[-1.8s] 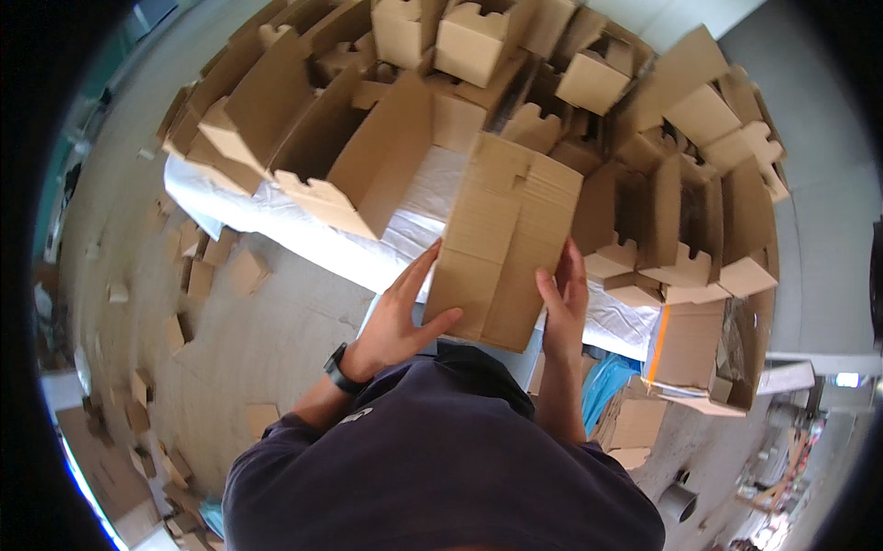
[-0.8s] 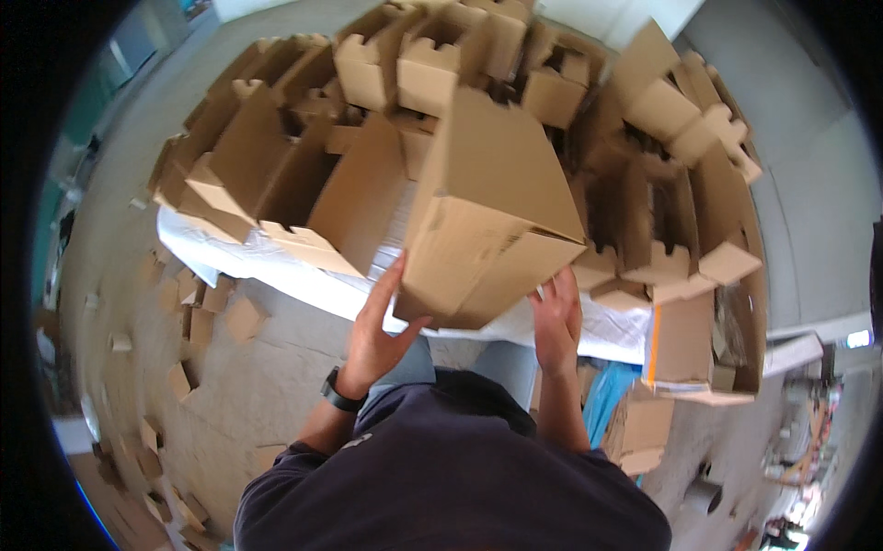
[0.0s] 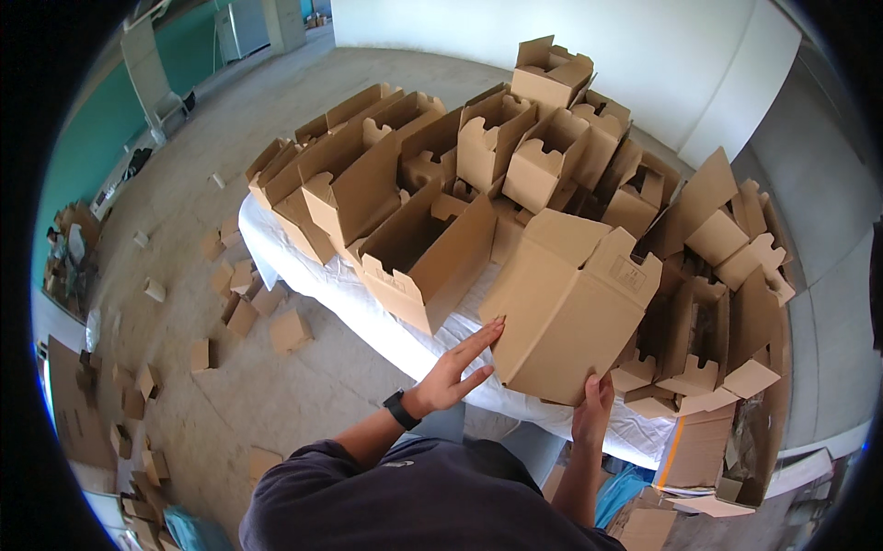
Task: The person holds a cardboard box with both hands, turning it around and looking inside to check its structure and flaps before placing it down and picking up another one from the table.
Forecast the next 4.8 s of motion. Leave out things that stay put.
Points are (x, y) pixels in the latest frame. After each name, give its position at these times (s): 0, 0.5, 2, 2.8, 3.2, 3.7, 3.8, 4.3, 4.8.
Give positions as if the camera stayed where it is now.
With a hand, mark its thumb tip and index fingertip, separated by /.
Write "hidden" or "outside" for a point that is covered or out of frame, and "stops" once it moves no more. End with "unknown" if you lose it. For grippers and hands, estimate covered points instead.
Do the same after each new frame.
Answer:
brown cardboard box with flaps: (570, 303) (562, 311) (538, 310) (518, 317) (516, 320) stops
left hand: (490, 369)/(501, 327) (490, 375)/(498, 336) (482, 382)/(484, 336) (469, 384)/(460, 326) unknown
right hand: (594, 375)/(594, 353) (584, 382)/(588, 358) (537, 393)/(554, 370) (521, 409)/(562, 358) (503, 409)/(539, 354) (504, 410)/(537, 357) (507, 407)/(538, 356) (520, 393)/(546, 350) (587, 283)/(579, 273)

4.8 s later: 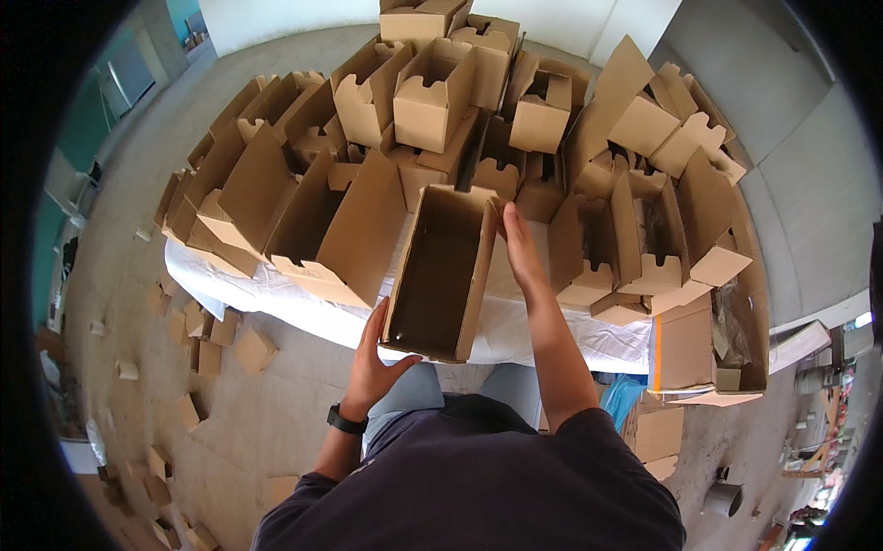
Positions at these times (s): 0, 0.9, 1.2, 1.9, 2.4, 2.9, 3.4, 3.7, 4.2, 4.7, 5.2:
brown cardboard box with flaps: (441, 273) (464, 266) (467, 245) (482, 283) (463, 281) (467, 269) (462, 261) (463, 271) (455, 261) stops
left hand: (418, 359)/(384, 300) (415, 334)/(386, 287) (415, 302)/(385, 254) (470, 384)/(475, 342) (459, 377)/(476, 356) (400, 336)/(395, 320) (445, 350)/(406, 311) (449, 351)/(401, 295) (438, 339)/(399, 281) (436, 341)/(418, 288) (443, 345)/(437, 306)
right hand: (508, 208)/(499, 200) (520, 307)/(546, 274) (518, 297)/(547, 257) (581, 297)/(562, 271) (520, 302)/(505, 292) (511, 301)/(537, 271) (513, 330)/(510, 300) (505, 330)/(503, 303) (496, 337)/(498, 287) (480, 338)/(489, 302) (482, 343)/(496, 298)

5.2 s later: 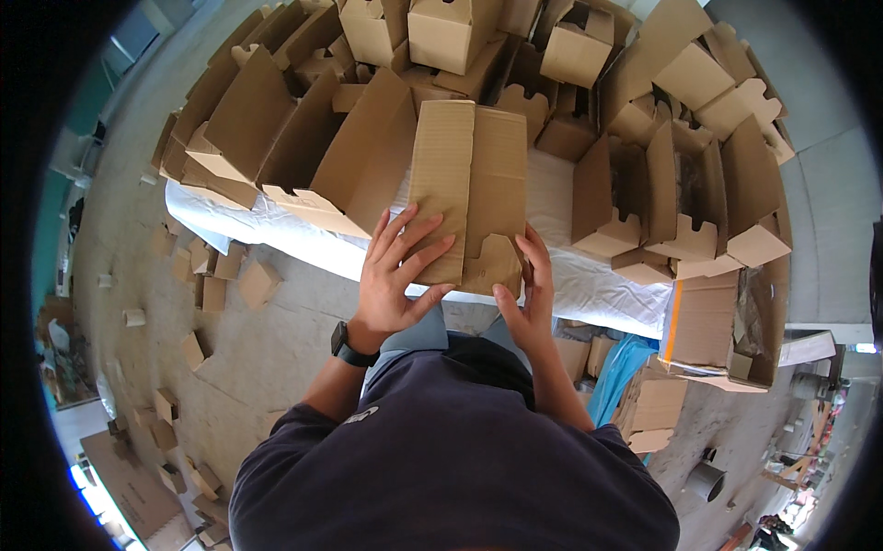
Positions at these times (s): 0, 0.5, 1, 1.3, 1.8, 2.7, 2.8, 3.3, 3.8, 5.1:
brown cardboard box with flaps: (469, 197) (463, 199) (441, 200) (456, 197) (458, 199) (448, 203) (450, 203) (441, 203) (436, 202) (429, 204)
left hand: (450, 284)/(447, 240) (446, 285)/(444, 245) (434, 285)/(426, 244) (449, 275)/(443, 230) (451, 261)/(434, 200) (417, 249)/(391, 189) (411, 247)/(384, 189) (412, 252)/(382, 193) (403, 237)/(376, 197) (408, 240)/(383, 203)
right hand: (494, 286)/(515, 238) (490, 288)/(506, 240) (472, 293)/(487, 242) (486, 291)/(503, 240) (509, 292)/(526, 238) (525, 276)/(530, 233) (526, 273)/(528, 229) (513, 277)/(519, 228) (519, 272)/(517, 229) (495, 261)/(490, 247)

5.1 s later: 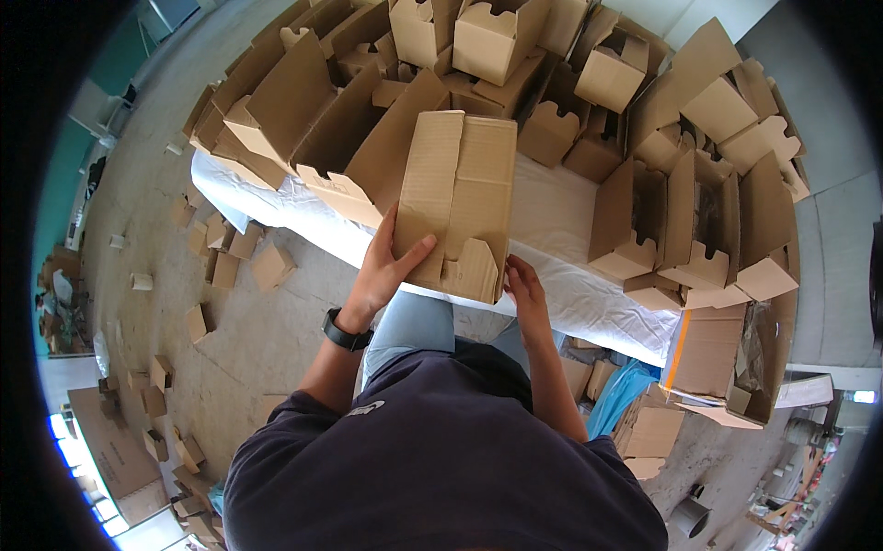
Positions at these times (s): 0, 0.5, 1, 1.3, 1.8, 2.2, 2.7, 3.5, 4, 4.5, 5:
brown cardboard box with flaps: (455, 207) (456, 205) (465, 207) (516, 189) (519, 195) (523, 188) (516, 185) (509, 216) (483, 227) (476, 229) (472, 232)
left hand: (433, 237)/(411, 199) (435, 239)/(412, 200) (439, 251)/(416, 205) (459, 251)/(449, 199) (472, 274)/(476, 255) (471, 273)/(471, 242) (434, 273)/(408, 197) (481, 300)/(500, 251) (458, 299)/(466, 262) (447, 287)/(454, 261) (440, 279)/(448, 255)
right hand: (512, 271)/(508, 257) (508, 271)/(503, 260) (514, 269)/(508, 254) (560, 261)/(586, 237) (551, 274)/(572, 233) (553, 252)/(579, 229) (560, 261)/(554, 255) (560, 280)/(564, 257) (503, 289)/(518, 260) (486, 285)/(513, 249) (487, 288)/(520, 250)

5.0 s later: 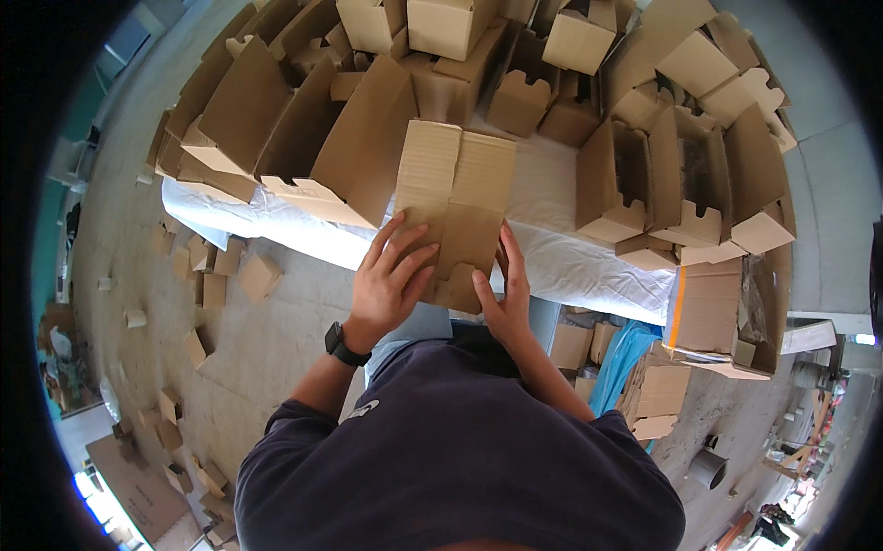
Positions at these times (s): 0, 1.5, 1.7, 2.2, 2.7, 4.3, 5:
brown cardboard box with flaps: (453, 216) (456, 215) (452, 216) (449, 221) (439, 222) (462, 195) (465, 194)
left hand: (427, 269)/(432, 244) (440, 217)/(438, 170) (439, 216)/(432, 167) (413, 233)/(387, 193) (398, 238)/(388, 208) (434, 252)/(443, 248) (429, 252)/(440, 247)
right hand: (476, 272)/(505, 228) (482, 260)/(507, 215) (481, 262)/(507, 218) (511, 245)/(509, 225) (488, 253)/(487, 236) (498, 261)/(484, 242) (530, 257)/(569, 222)

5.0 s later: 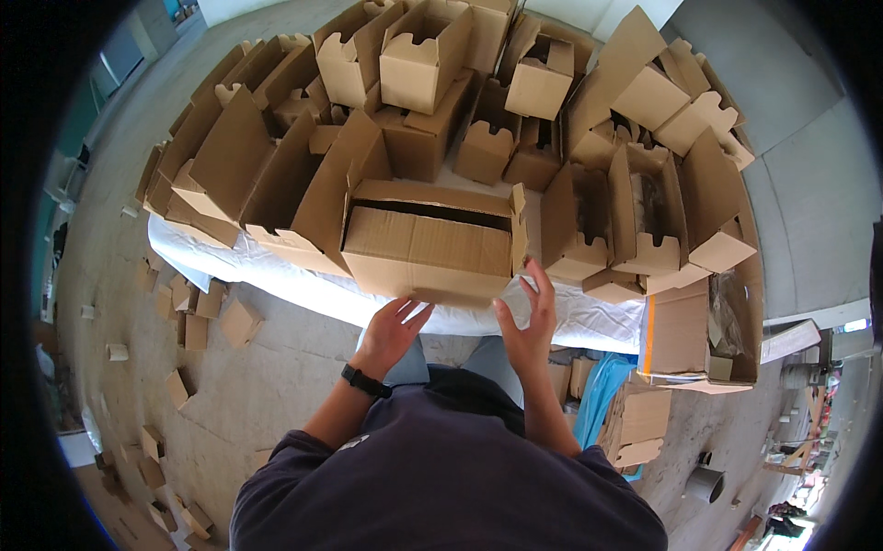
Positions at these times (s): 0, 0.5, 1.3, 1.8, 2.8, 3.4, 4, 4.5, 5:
brown cardboard box with flaps: (433, 244) (434, 241) (457, 225) (457, 224) (457, 228) (453, 221) (475, 218) stops
left hand: (402, 300)/(412, 295) (394, 306)/(366, 286) (402, 274)/(363, 234) (427, 279)/(384, 238) (465, 292)/(472, 257) (484, 305)/(501, 259) (444, 295)/(450, 270) (434, 304)/(438, 276) (442, 326)/(446, 258)
right hand: (496, 300)/(531, 264) (505, 270)/(515, 251) (513, 275)/(538, 245) (531, 268)/(561, 224) (531, 242)/(535, 228) (494, 240)/(498, 187) (535, 210)/(527, 201) (522, 214)/(516, 204) (549, 264)/(546, 222)

